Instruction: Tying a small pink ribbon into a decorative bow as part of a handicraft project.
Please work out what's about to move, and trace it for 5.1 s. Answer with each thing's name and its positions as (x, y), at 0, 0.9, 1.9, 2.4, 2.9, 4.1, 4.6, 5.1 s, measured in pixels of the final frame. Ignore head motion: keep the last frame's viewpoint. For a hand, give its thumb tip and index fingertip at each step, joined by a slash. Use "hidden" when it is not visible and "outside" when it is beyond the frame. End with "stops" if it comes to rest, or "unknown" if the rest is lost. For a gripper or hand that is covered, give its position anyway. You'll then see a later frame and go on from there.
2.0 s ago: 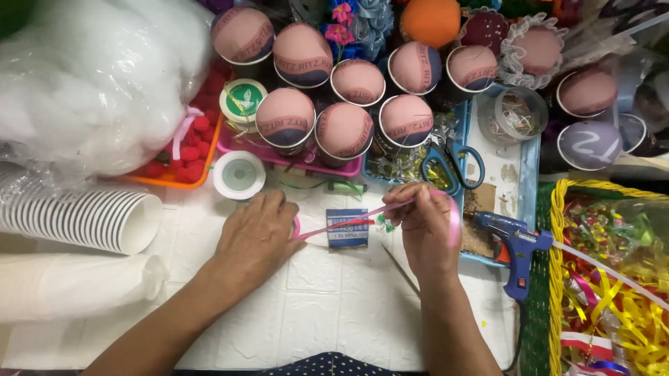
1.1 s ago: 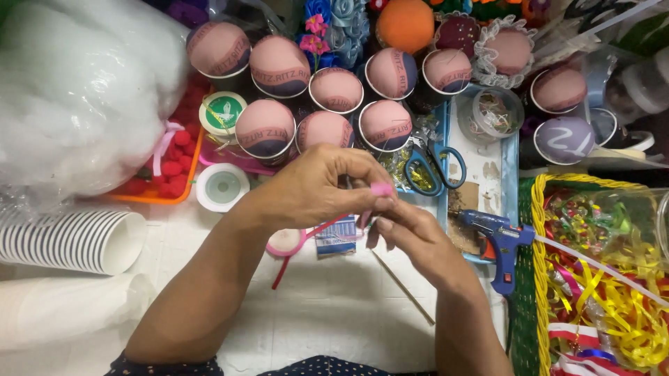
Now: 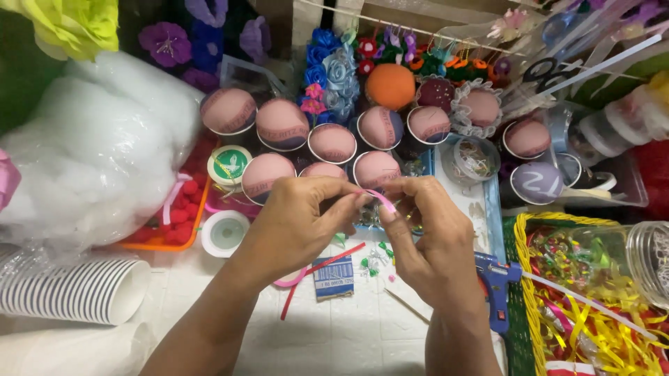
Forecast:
pink satin ribbon: (378, 198) (392, 200) (377, 186) (381, 205) (385, 202) (388, 189) (390, 194) (384, 183)
thin wooden stick: (408, 306) (408, 306) (408, 306) (408, 306) (408, 306) (414, 289) (401, 277) (401, 276)
thin white thread: hidden hidden hidden hidden (398, 185) (415, 182) (389, 197) hidden
left hand: (367, 196)/(372, 206) (386, 204)/(389, 216) (371, 192)/(385, 183) (382, 209)/(387, 190) (379, 205)/(382, 211) (384, 200)/(386, 195) (388, 202)/(391, 189) (380, 188)/(383, 179)
right hand: (385, 206)/(384, 190) (397, 199)/(401, 201) (396, 196)/(386, 176) (390, 197)/(392, 207) (410, 190)/(405, 185) (473, 178)/(464, 182) (409, 188)/(396, 190) (393, 187)/(383, 188)

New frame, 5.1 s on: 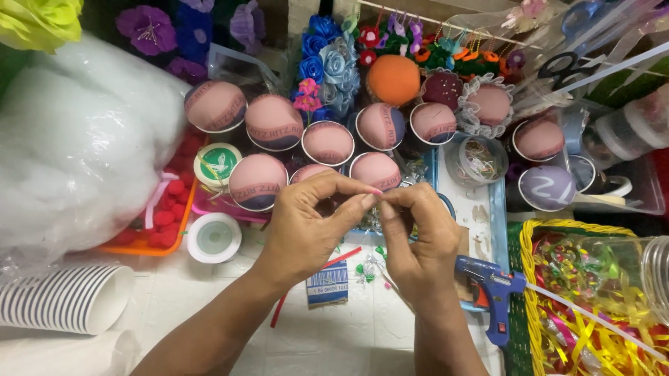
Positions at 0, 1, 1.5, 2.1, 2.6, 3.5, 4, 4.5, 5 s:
pink satin ribbon: (377, 193) (381, 203) (379, 208) (382, 210) (372, 203) (345, 176) (345, 172) (356, 254) (354, 281)
thin wooden stick: (395, 289) (403, 298) (402, 298) (403, 299) (406, 303) (339, 252) (342, 253) hidden hidden
thin white thread: hidden hidden hidden (395, 209) (429, 214) (496, 225) (495, 225) (474, 287) (388, 280)
left hand: (373, 199)/(377, 189) (375, 206)/(386, 204) (376, 209)/(383, 210) (382, 213)/(383, 214) (372, 208)/(377, 207) (341, 179)/(345, 183) (343, 175)/(344, 179) (346, 250)/(354, 252) (347, 279)/(355, 282)
right hand: (387, 199)/(376, 199) (402, 213)/(395, 206) (400, 211)/(389, 207) (399, 211)/(389, 208) (384, 203)/(373, 201) unknown

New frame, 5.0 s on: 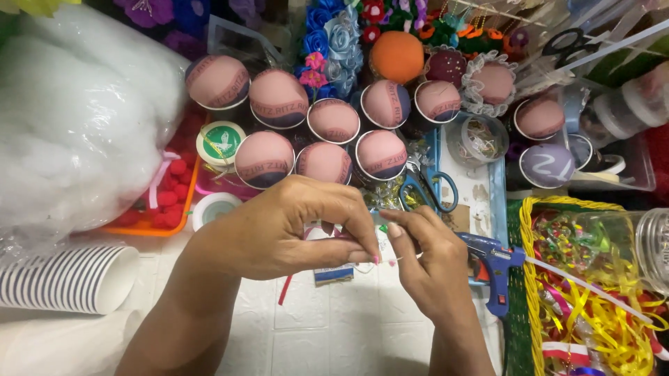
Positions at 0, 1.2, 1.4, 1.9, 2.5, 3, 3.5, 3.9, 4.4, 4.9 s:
pink satin ribbon: (376, 258) (394, 210) (392, 202) (398, 198) (396, 196) (394, 194) (390, 188) (398, 190) stops
thin white thread: (402, 258) (404, 205) (401, 195) (416, 173) hidden hidden hidden hidden hidden hidden
left hand: (369, 256)/(376, 259) (391, 209)/(396, 213) (391, 202)/(394, 207) (393, 198)/(397, 200) (388, 199)/(392, 202) (387, 197)/(396, 199) (385, 191)/(393, 194) (393, 190)/(397, 191) stops
right hand: (389, 226)/(377, 214) (431, 220)/(410, 212) (416, 203)/(401, 192) (411, 201)/(407, 195) (411, 195)/(407, 198) (404, 195)/(400, 200) (408, 193)/(404, 188) (417, 199)/(416, 184) (414, 203)/(412, 212) (402, 203)/(403, 210)

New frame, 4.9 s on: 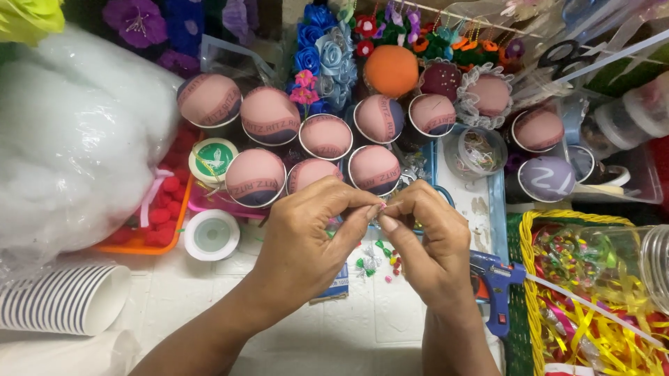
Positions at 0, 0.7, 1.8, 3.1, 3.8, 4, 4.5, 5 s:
left hand: (372, 207)/(380, 205) (376, 206)/(380, 209) (371, 203)/(376, 204) (373, 211)/(377, 218) (375, 210)/(379, 216) (373, 211)/(375, 220) (365, 206)/(375, 209) (368, 205)/(375, 208)
right hand: (385, 216)/(386, 223) (395, 213)/(396, 197) (389, 205)/(389, 201) (393, 206)/(389, 207) (394, 209)/(393, 210) (392, 210)/(391, 212) (382, 208)/(379, 207) (406, 208)/(403, 189)

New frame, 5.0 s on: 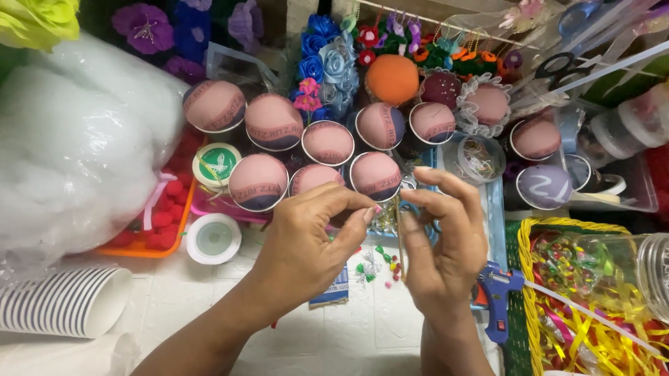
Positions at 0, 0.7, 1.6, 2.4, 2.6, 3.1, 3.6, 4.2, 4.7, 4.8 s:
pink satin ribbon: (376, 209) (383, 212) (383, 215) (376, 210) (379, 214) (374, 202) (369, 197) (371, 200) stops
thin white thread: hidden (387, 220) (388, 217) (399, 212) (401, 214) hidden hidden hidden hidden hidden
left hand: (370, 211)/(378, 214) (375, 210)/(381, 209) (376, 213)/(381, 214) (371, 209)/(375, 212) (376, 212)/(379, 214) (365, 202)/(369, 204) (362, 204)/(366, 208) (362, 201)/(368, 204) (364, 208)/(371, 219) (365, 209)/(372, 220)
right hand: (408, 214)/(405, 196) (380, 229)/(377, 185) (398, 218)/(398, 229) (425, 208)/(414, 178) (427, 205)/(416, 179) (381, 212)/(384, 187) (375, 214)/(374, 185) (374, 210)/(381, 191) (373, 215)/(374, 206) (375, 215)/(376, 205)

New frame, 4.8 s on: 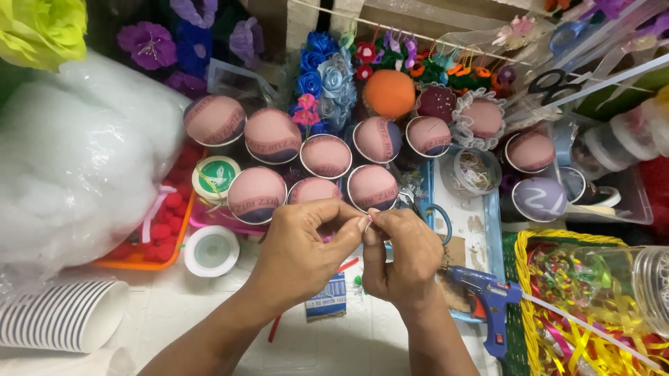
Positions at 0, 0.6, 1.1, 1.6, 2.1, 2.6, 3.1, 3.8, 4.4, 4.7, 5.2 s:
pink satin ribbon: (368, 217) (375, 211) (375, 216) (374, 219) (373, 219) (375, 218) (376, 219) (366, 216) (359, 209) (350, 202) (370, 211)
left hand: (362, 220)/(369, 231) (368, 212)/(370, 214) (367, 214)/(369, 220) (368, 220)/(370, 224) (366, 219)/(365, 223) (370, 223)/(370, 225) (371, 223)/(374, 224) (357, 222)/(370, 225) (350, 209)/(363, 216) (350, 203)/(356, 209) (361, 211)/(369, 207)
right hand: (372, 227)/(373, 216) (376, 225)/(370, 223) (379, 228)/(380, 234) (384, 223)/(384, 232) (389, 223)/(375, 202) (382, 223)/(384, 229) (386, 221)/(388, 229) (377, 219)/(371, 220) (378, 214)/(359, 214) (381, 215)/(359, 201) (392, 221)/(381, 190)

